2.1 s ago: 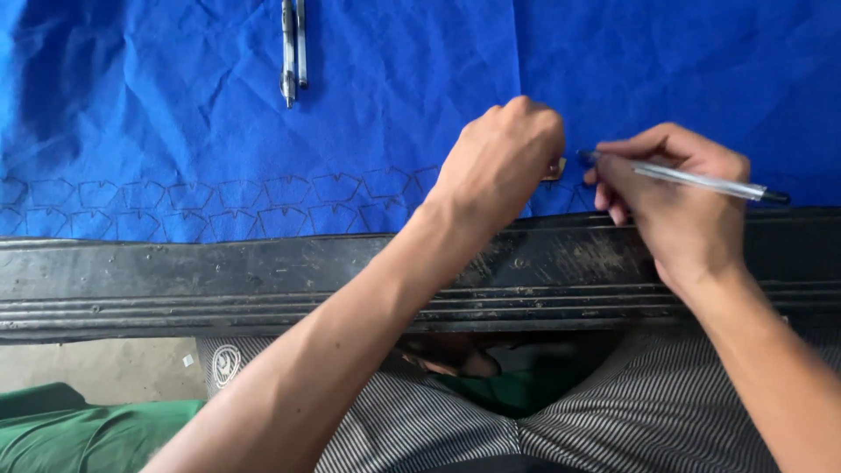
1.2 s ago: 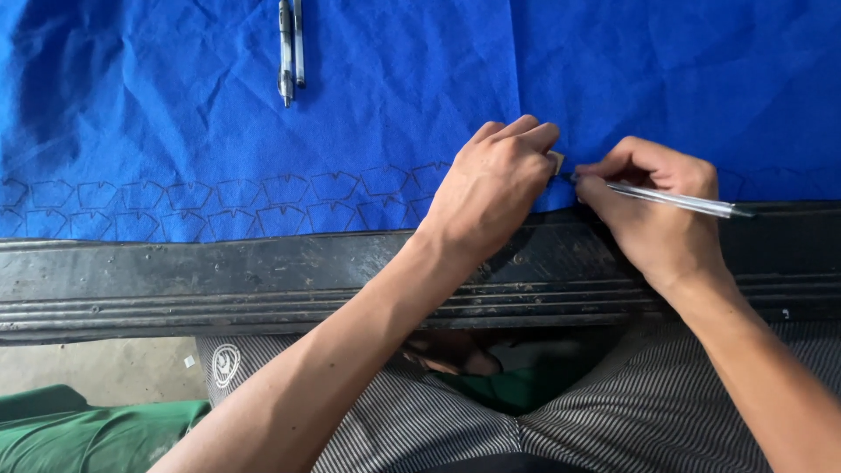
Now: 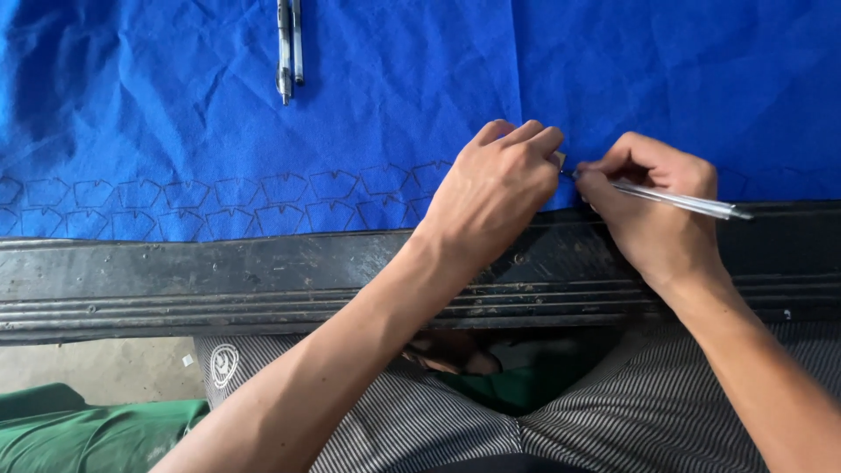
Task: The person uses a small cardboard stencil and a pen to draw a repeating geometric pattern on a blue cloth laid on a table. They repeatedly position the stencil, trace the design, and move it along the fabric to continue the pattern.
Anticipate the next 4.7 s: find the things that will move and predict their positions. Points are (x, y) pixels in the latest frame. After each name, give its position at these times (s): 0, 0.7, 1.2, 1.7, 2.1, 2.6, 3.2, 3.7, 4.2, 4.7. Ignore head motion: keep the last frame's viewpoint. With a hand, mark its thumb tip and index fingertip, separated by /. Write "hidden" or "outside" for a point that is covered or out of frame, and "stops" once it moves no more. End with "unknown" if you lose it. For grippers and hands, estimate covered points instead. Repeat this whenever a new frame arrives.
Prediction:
clear ballpoint pen with black end: (661, 194) (663, 185) (661, 192) (666, 189) (668, 185) (655, 192) (644, 173) (608, 160) (456, 62) (450, 95)
small cardboard stencil: (556, 160) (552, 159) (551, 159) (553, 159) (552, 160) (552, 158) (549, 159) (540, 161) (531, 163) (532, 164)
left hand: (537, 162)/(533, 188) (541, 177)/(549, 176) (532, 175)/(543, 176) (534, 179)/(542, 177) (532, 176)/(540, 177) (532, 178)/(551, 171) (534, 171)/(553, 163) (542, 161)/(581, 121) (464, 67)/(476, 57) (486, 96)/(486, 93)
right hand: (583, 169)/(595, 189) (593, 156)/(593, 169) (584, 167)/(590, 183) (591, 164)/(592, 173) (593, 159)/(595, 170) (585, 163)/(587, 173) (593, 126)/(571, 121) (561, 164)/(546, 125) (535, 157)/(576, 99) (534, 159)/(532, 156)

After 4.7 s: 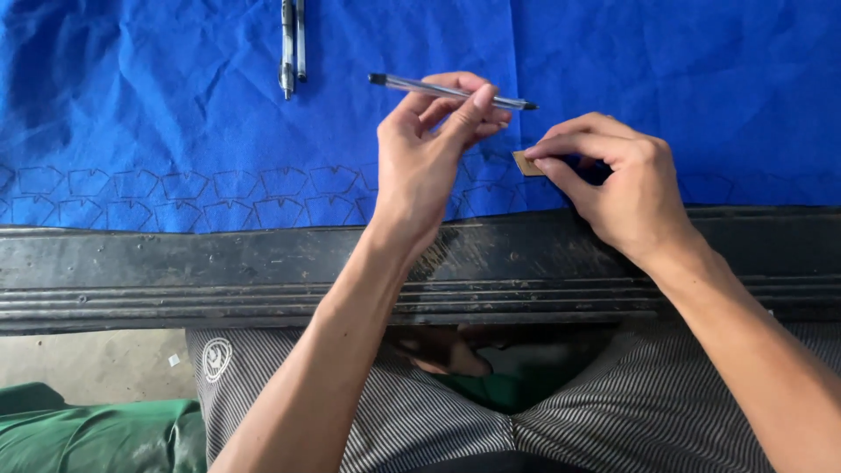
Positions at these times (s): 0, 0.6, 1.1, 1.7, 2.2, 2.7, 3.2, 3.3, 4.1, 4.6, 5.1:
clear ballpoint pen with black end: (452, 92) (449, 134) (444, 139) (446, 150) (448, 147) (450, 142) (452, 142) (451, 137) stops
left hand: (487, 93)/(487, 91) (502, 130)/(504, 129) (508, 146)/(506, 145) (507, 164)/(505, 156) (509, 161)/(507, 158) (514, 161)/(508, 159) (514, 162)/(510, 161) (514, 156)/(508, 157) (507, 153)/(506, 149) stops

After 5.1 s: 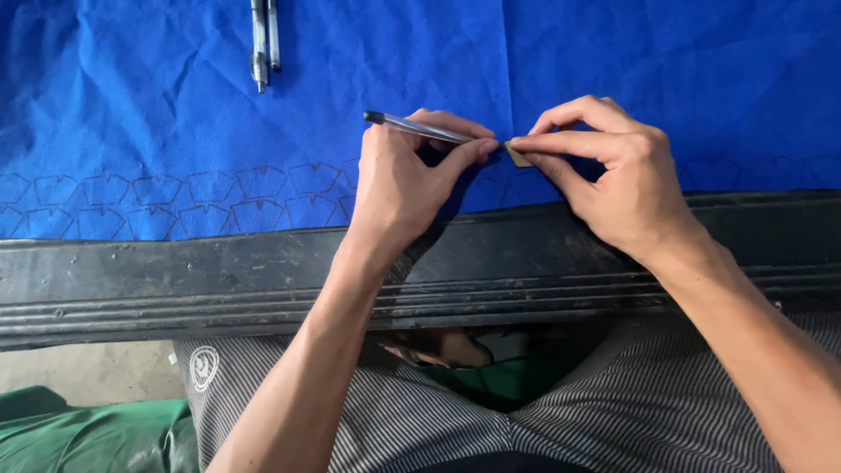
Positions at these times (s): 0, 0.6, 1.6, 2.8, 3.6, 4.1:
clear ballpoint pen with black end: (431, 131) (430, 134) (435, 136) (420, 117) (575, 79) (722, 114)
small cardboard stencil: (519, 155) (520, 155) (520, 153) (523, 154) (535, 155) (543, 155)
left hand: (493, 141)/(492, 139) (497, 149)/(496, 145) (504, 152)/(503, 152) (484, 110)/(486, 107) (616, 90)/(595, 86) (550, 152)/(550, 144)
right hand: (523, 151)/(514, 142) (522, 153)/(515, 139) (524, 148)/(514, 140) (525, 146)/(518, 140) (606, 96)/(603, 92) (651, 58)/(632, 48)

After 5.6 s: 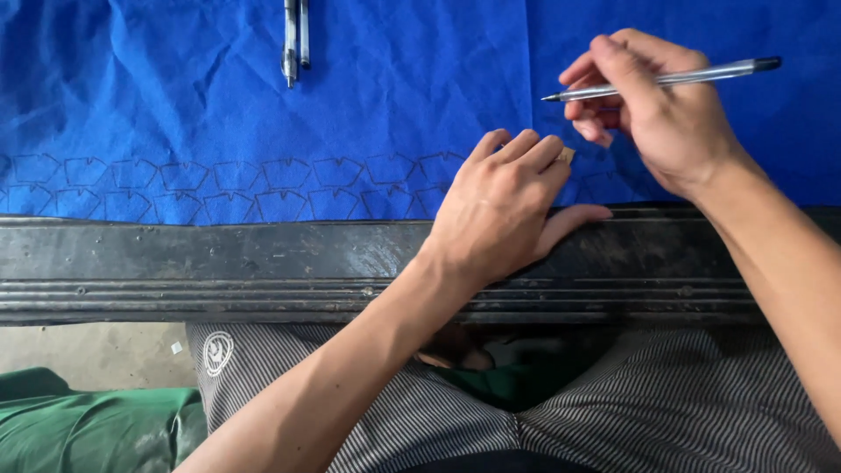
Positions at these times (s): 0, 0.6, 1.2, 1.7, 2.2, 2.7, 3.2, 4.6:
clear ballpoint pen with black end: (661, 80) (652, 72) (639, 66) (634, 67) (630, 68) stops
left hand: (611, 211)/(559, 178) (593, 211)/(567, 158) (578, 188)/(570, 149) (572, 179)/(564, 167) (565, 183)/(564, 166) stops
right hand: (594, 44)/(567, 82) (563, 60)/(576, 115) (558, 73)/(583, 114) (558, 68)/(584, 110) (549, 66)/(569, 110) (551, 76)/(568, 113) stops

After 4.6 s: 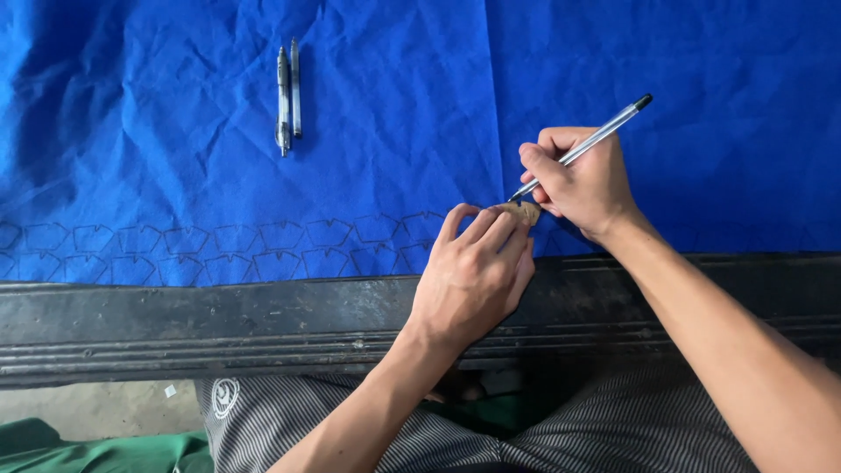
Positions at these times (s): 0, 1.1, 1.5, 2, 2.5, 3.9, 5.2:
right hand: (517, 148)/(536, 181) (491, 165)/(519, 186) (501, 162)/(527, 184) (499, 161)/(522, 188) (503, 162)/(529, 185) (519, 154)/(540, 184) (522, 153)/(547, 185)

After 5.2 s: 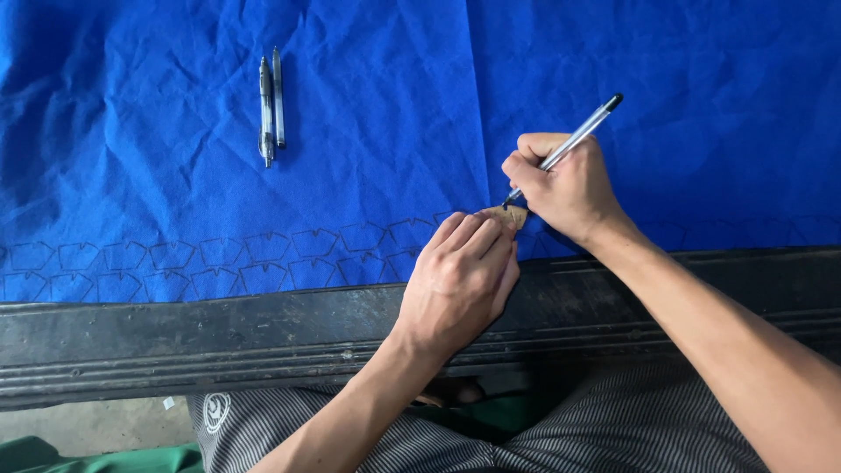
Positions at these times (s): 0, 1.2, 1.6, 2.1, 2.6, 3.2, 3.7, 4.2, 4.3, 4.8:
clear ballpoint pen with black end: (562, 150) (523, 137) (527, 133) (527, 130) (563, 114) (569, 141) (567, 143) (572, 146) stops
left hand: (512, 247)/(512, 231) (513, 247)/(511, 238) (511, 245)/(511, 236) (512, 245)/(512, 236) (510, 246)/(513, 234) (512, 246)/(511, 236) (511, 246)/(512, 235) (516, 227)/(514, 231) (506, 224)/(516, 230) (514, 225)/(513, 231)
right hand: (509, 156)/(535, 187) (475, 154)/(517, 184) (481, 154)/(518, 185) (482, 150)/(517, 180) (508, 132)/(525, 168) (511, 151)/(538, 182) (505, 151)/(537, 186) (518, 155)/(557, 188) (518, 154)/(553, 189) (519, 153)/(560, 185)

